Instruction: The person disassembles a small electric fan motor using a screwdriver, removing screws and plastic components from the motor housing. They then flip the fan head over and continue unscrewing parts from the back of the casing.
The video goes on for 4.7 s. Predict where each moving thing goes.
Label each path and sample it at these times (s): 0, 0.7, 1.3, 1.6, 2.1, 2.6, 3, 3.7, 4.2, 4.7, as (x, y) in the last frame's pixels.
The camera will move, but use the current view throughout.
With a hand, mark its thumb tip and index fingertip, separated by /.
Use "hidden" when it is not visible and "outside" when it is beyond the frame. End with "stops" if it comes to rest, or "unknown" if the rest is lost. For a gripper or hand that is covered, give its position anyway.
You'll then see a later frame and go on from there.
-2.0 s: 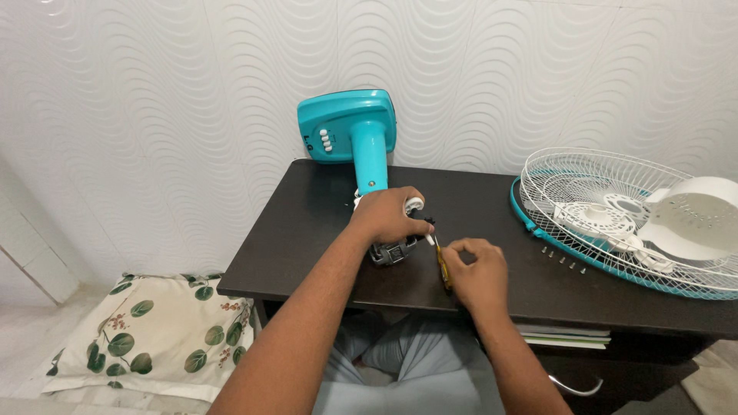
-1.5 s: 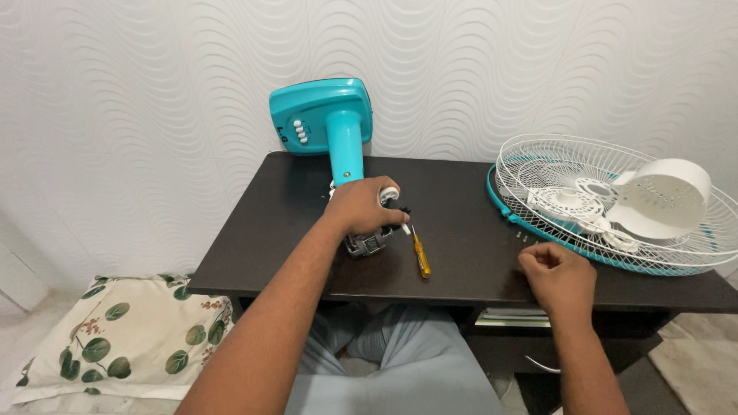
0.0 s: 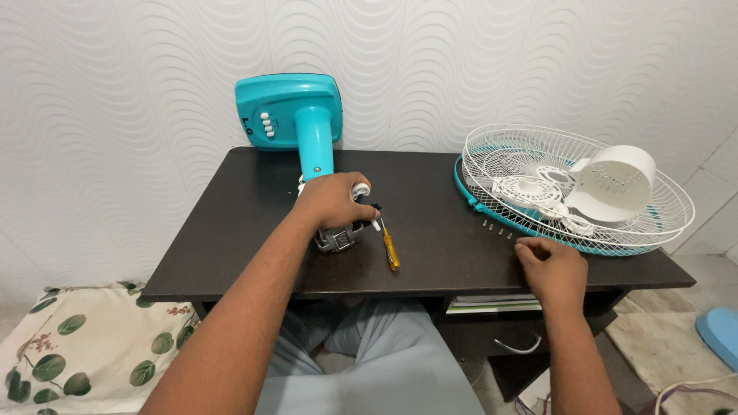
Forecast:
black plastic gearbox cover: (376, 210) (376, 210) (376, 210) (373, 212) (368, 215) (370, 219) (372, 222) (383, 237) (402, 217) (410, 214)
left hand: (375, 219)/(363, 190) (376, 219)/(362, 190) (375, 221)/(361, 191) (380, 198)/(364, 194) (371, 177)/(368, 192) (371, 179)/(367, 193) (371, 178)/(368, 190) (369, 181)/(364, 193) (364, 185)/(367, 187) (364, 186)/(367, 188)
right hand: (520, 247)/(523, 242) (515, 248)/(520, 240) (407, 248)/(413, 233) (370, 219)/(381, 206) (367, 212)/(383, 210) (375, 206)/(384, 214) (376, 207)/(388, 213) (394, 213)/(398, 213) (414, 226)/(417, 219) (395, 225)/(397, 213)

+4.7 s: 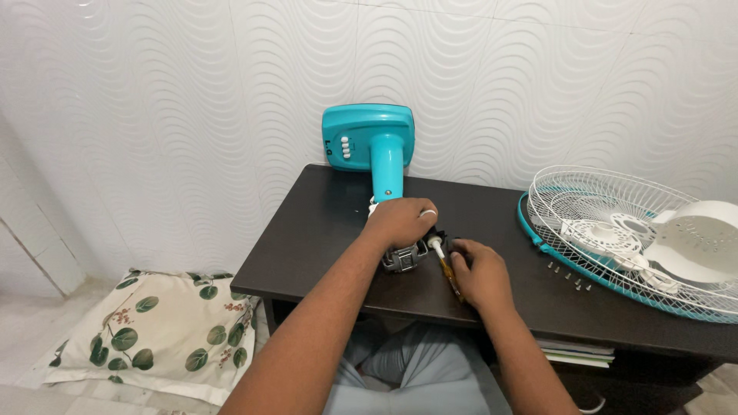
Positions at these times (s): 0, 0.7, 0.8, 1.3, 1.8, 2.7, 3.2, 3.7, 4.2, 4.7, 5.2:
black plastic gearbox cover: (473, 245) (488, 241) stops
white plastic pin: (438, 249) (437, 246) (436, 247) (439, 254) (460, 250) (466, 243) (468, 246) (477, 249) (520, 265) (520, 258) hidden
small off-white plastic gear: (435, 242) (435, 242) (434, 243) (436, 249) (461, 252) (468, 244) (468, 246) (457, 244) (453, 246) (454, 247) (500, 246)
left hand: (430, 212)/(431, 214) (431, 214)/(432, 214) (435, 218)/(432, 216) (440, 224)/(430, 219) (438, 227)/(430, 222) (459, 256)/(478, 224) (459, 260)/(474, 242) (452, 254)/(464, 239) (449, 260)/(456, 240) (449, 258)/(454, 240) (501, 242)/(499, 250)
right hand: (456, 253)/(457, 242) (443, 246)/(452, 257) (434, 253)/(445, 262) (438, 260)/(450, 266) (471, 257)/(474, 268) (484, 250)/(476, 260) (484, 252)/(477, 262) (500, 255)/(493, 261) (522, 275)/(529, 283) (514, 269)/(531, 277) (505, 267)/(513, 243)

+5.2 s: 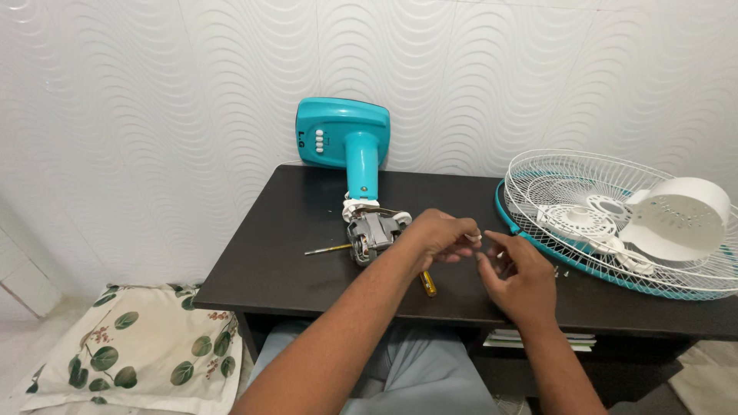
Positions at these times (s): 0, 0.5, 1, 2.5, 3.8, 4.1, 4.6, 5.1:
yellow-handled screwdriver: (427, 280) hidden hidden hidden hidden hidden (416, 261) (429, 257)
small off-white plastic gear: (474, 236) (474, 247) (474, 245) (504, 252) stops
left hand: (476, 231)/(475, 240) (472, 237)/(478, 253) (466, 227)/(478, 256) (457, 245)/(462, 239) (439, 245)/(453, 214) (422, 248)/(426, 214) (370, 220)/(347, 199) (401, 239)/(376, 207)
right hand: (480, 258)/(487, 232) (472, 259)/(482, 240) (472, 257)/(479, 236) (494, 257)/(515, 259) (435, 249)/(433, 245) (432, 249)/(430, 247) (412, 272)/(427, 247) (437, 259)/(429, 247)

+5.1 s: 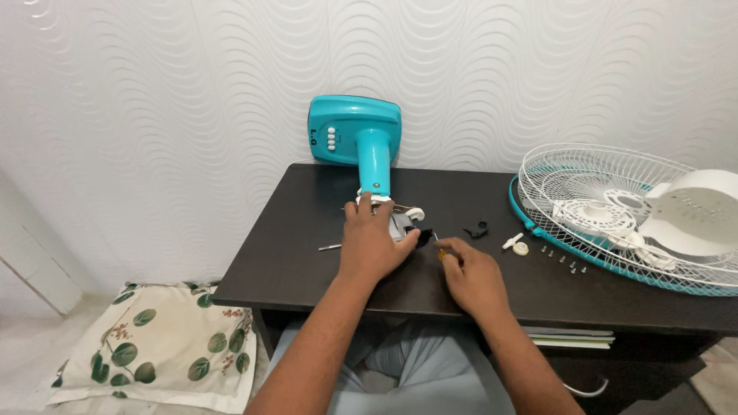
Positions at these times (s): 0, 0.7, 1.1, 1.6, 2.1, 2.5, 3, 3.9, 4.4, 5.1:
yellow-handled screwdriver: (442, 254) (432, 261) (434, 261) (433, 258) (427, 250) (439, 248) stops
left hand: (413, 236)/(389, 204) (397, 223)/(377, 197) stops
right hand: (449, 256)/(441, 244) (434, 274)/(439, 255) (430, 268)/(431, 247) (431, 260)/(433, 250) (436, 253)/(429, 248) (436, 253)/(438, 242) (434, 256)/(435, 245) (433, 260)/(435, 243) (434, 254)/(434, 240) (438, 253)/(437, 240)

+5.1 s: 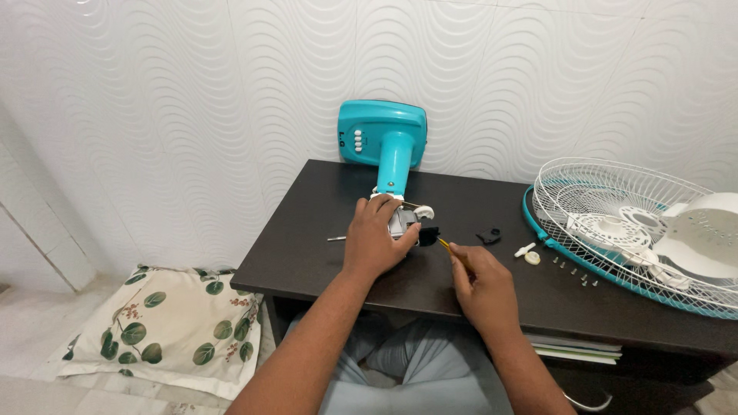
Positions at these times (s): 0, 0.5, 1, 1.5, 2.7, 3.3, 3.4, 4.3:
yellow-handled screwdriver: (452, 251) (449, 251) (450, 253) (448, 254) (454, 267) (455, 256) (458, 256) (464, 255)

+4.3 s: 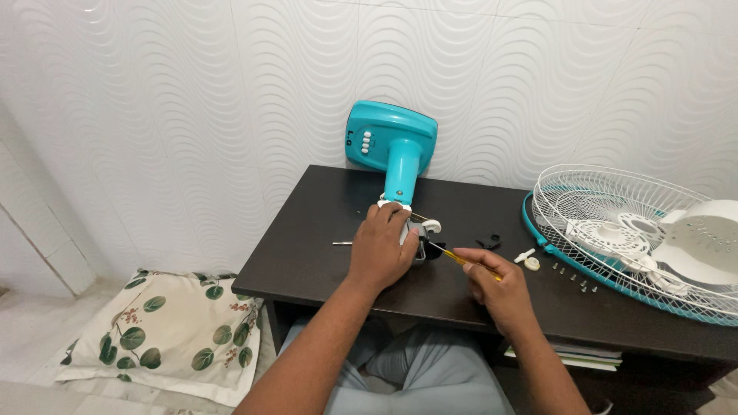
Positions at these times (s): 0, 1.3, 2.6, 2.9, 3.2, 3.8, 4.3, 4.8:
teal table fan body with motor: (401, 175) (404, 176) (401, 177) (403, 177) (400, 178) (385, 187) (383, 192) (381, 194)
yellow-handled screwdriver: (465, 262) (468, 258) (473, 256) (450, 267) (462, 261) (478, 242) (488, 243) (484, 245)
left hand: (415, 231)/(406, 213) (418, 237)/(407, 215) (419, 240)/(407, 215) (419, 240)/(408, 216) (418, 240)/(405, 217) (457, 249)/(428, 228) (457, 257)/(439, 236) (382, 194)/(380, 205)
right hand: (467, 266)/(454, 252) (467, 267)/(459, 251) (467, 262)/(462, 244) (452, 279)/(448, 254) (456, 272)/(453, 243) (465, 269)/(459, 252) (450, 284)/(477, 247) (422, 292)/(479, 249)

